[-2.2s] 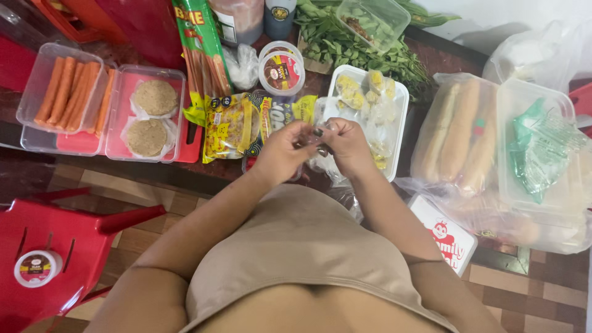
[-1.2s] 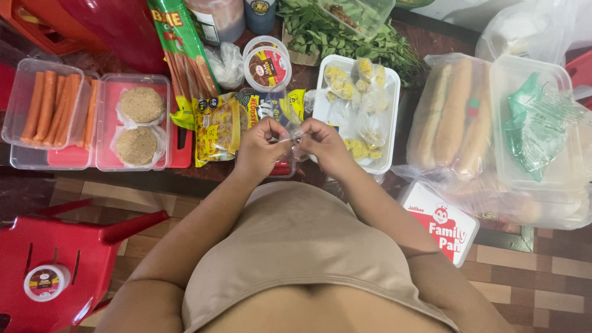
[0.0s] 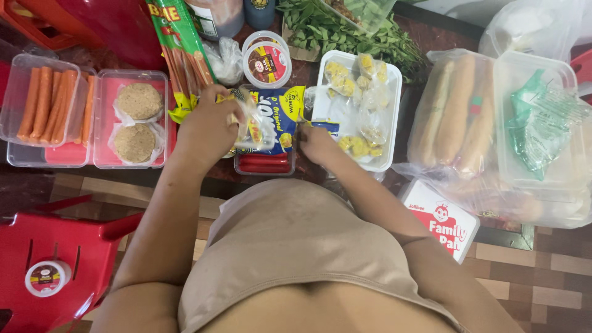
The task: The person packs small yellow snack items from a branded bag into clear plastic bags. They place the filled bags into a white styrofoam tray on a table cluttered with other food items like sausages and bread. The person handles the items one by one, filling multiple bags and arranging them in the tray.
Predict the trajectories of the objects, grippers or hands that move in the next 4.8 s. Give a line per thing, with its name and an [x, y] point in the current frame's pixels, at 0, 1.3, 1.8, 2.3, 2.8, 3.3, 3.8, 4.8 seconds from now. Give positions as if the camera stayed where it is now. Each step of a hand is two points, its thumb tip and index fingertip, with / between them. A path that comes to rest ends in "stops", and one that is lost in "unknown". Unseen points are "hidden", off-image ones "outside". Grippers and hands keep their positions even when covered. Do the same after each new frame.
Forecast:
clear plastic bag: [250, 125] [269, 135] [260, 127] [262, 126] [261, 127] [271, 127] [257, 107] [273, 117]
yellow dumpling: hidden [270, 126] [255, 134] [257, 135] [255, 136] [262, 137] hidden hidden
yellow dumpling: hidden hidden hidden hidden hidden [297, 111] [262, 108] hidden
left hand: [233, 129]/[239, 122] [267, 144]/[277, 105] [255, 145]/[258, 97] [253, 148]/[257, 100] [252, 148]/[255, 99] [263, 152]/[266, 100] [247, 120]/[254, 56] [256, 141]/[274, 84]
right hand: [305, 140]/[299, 124] [276, 138]/[273, 117] [297, 123]/[293, 109] [294, 120]/[290, 108] [298, 122]/[290, 101] [306, 125]/[303, 97] [276, 95]/[272, 87] [304, 133]/[303, 124]

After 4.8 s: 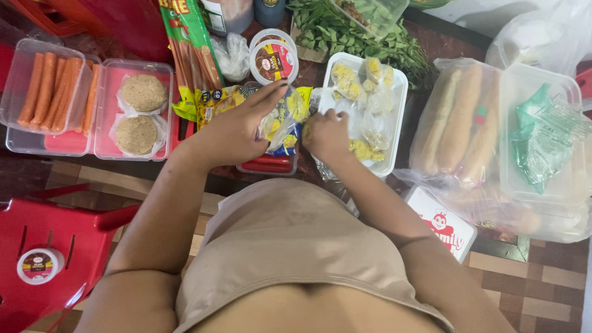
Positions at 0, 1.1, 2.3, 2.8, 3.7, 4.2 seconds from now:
clear plastic bag: [281, 118] [278, 121] [280, 122] [288, 122] [394, 98] [381, 107]
yellow and blue siomai package: [252, 118] [252, 120] [253, 116] [271, 126] stops
left hand: [263, 141]/[285, 85] [260, 141]/[277, 82] [262, 144]/[280, 86] [273, 144]/[291, 84] [377, 117]/[406, 62] [375, 96]/[396, 82]
right hand: [309, 135]/[309, 126] [297, 131]/[289, 119] [285, 133]/[284, 101] [348, 107]/[335, 91] [409, 110]/[436, 82] [407, 127]/[408, 118]

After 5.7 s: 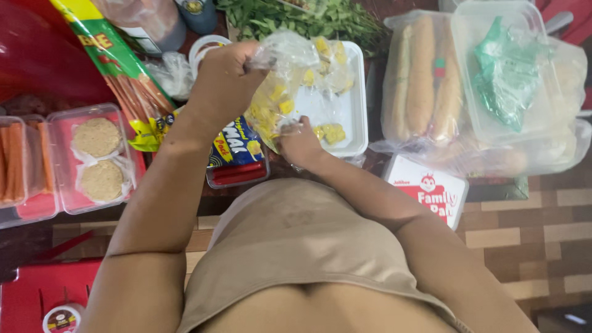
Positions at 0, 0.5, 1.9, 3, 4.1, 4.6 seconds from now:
clear plastic bag: [279, 83] [312, 73] [344, 109] [343, 98] stops
clear plastic bag: hidden hidden hidden [343, 167] [240, 87] [259, 105]
left hand: [266, 71]/[269, 56] [303, 53]/[306, 49] [338, 102]/[338, 98] [341, 162]/[344, 131] [194, 97]/[167, 66] [191, 99]/[185, 77]
right hand: [281, 147]/[283, 145] [314, 168]/[302, 140] [371, 101]/[367, 92] [357, 149]/[364, 145] [329, 97]/[311, 88] [325, 111]/[320, 113]

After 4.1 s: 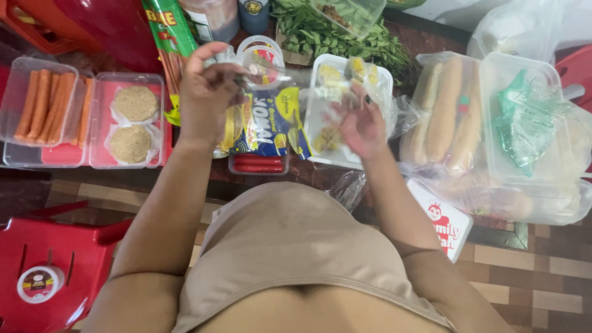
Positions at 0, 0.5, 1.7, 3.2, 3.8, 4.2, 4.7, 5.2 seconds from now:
clear plastic bag: [282, 81] [291, 104] [311, 124] [248, 85] [273, 107] [271, 110] [276, 105] [284, 99]
yellow dumpling: hidden hidden hidden hidden hidden hidden [300, 135] [287, 99]
left hand: [237, 82]/[221, 48] [231, 84]/[231, 63] [291, 129]/[287, 118] [223, 101]/[231, 80] [254, 121]/[256, 92] [249, 133]/[254, 102] [245, 119]/[249, 100] [270, 124]/[274, 85]
right hand: [359, 109]/[343, 98] [349, 124]/[344, 124] [322, 130]/[333, 132] [283, 136]/[269, 127] [274, 146]/[265, 141] [281, 127]/[279, 109] [305, 146]/[304, 128] [289, 111]/[296, 97]

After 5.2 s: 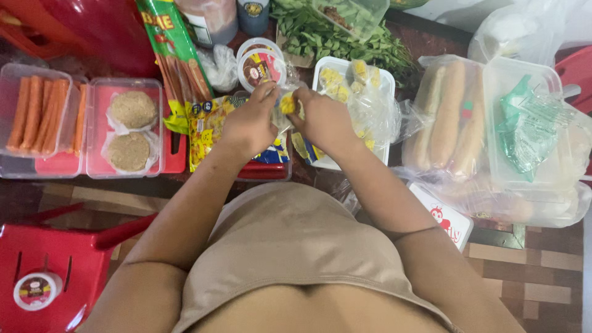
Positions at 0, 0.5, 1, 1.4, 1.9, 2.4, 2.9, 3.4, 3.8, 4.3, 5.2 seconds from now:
clear plastic bag: [285, 104] [275, 108] [267, 105] [265, 107] [263, 103] [261, 104] [264, 105] [266, 96] [264, 104] stops
yellow and blue siomai package: [240, 131] [240, 131] [242, 133] [242, 132] [245, 131] [246, 131] [237, 130] [252, 130] [247, 131] [252, 129] [250, 127]
yellow dumpling: [288, 105] [271, 110] hidden hidden hidden hidden hidden hidden hidden hidden hidden
yellow dumpling: hidden hidden hidden hidden hidden hidden [274, 106] [256, 100] [254, 102] hidden hidden
left hand: [270, 129]/[275, 90] [267, 118]/[266, 76] [258, 121]/[258, 79] [254, 120]/[255, 76] [253, 118]/[254, 75] [252, 120]/[251, 74] [262, 122]/[256, 74] [251, 115]/[250, 67] [252, 125]/[252, 75] [240, 134]/[256, 89] [237, 134]/[258, 90]
right hand: [290, 116]/[298, 102] [295, 108]/[293, 95] [266, 125]/[265, 118] [263, 124]/[264, 112] [263, 118]/[262, 99] [267, 115]/[269, 103] [278, 109]/[286, 86] [283, 122]/[276, 111] [243, 111]/[244, 84] [256, 116]/[252, 102] [260, 111]/[269, 103]

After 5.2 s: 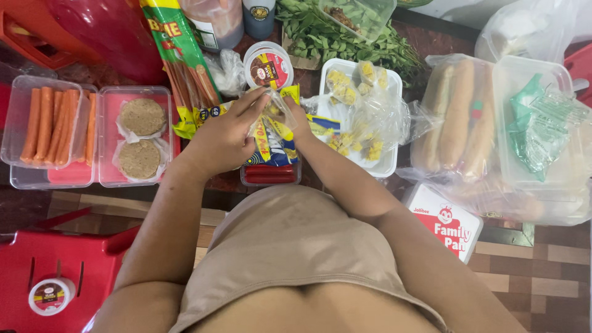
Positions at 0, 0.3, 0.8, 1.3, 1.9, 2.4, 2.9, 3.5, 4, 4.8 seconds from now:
clear plastic bag: [273, 113] [275, 113] [275, 107] [282, 113] [309, 93] [401, 108] [379, 95] [331, 105] [336, 109] [335, 119]
yellow dumpling: hidden hidden [315, 109] [319, 108] [344, 97] hidden hidden hidden hidden hidden
left hand: [247, 139]/[268, 95] [247, 137]/[264, 93] [248, 136]/[263, 89] [266, 137]/[280, 86] [283, 90]/[310, 59] [419, 96]/[449, 46] [319, 144]/[331, 124] [330, 121]/[323, 82] [328, 97]/[328, 90] [323, 117]/[320, 102]
right hand: [268, 114]/[277, 105] [277, 122]/[283, 110] [327, 113]/[317, 96] [323, 115]/[317, 93] [331, 110]/[340, 88] [391, 118]/[415, 79] [387, 88]/[392, 69] [334, 112]/[334, 96] [365, 126]/[361, 127] [382, 129]/[398, 104]

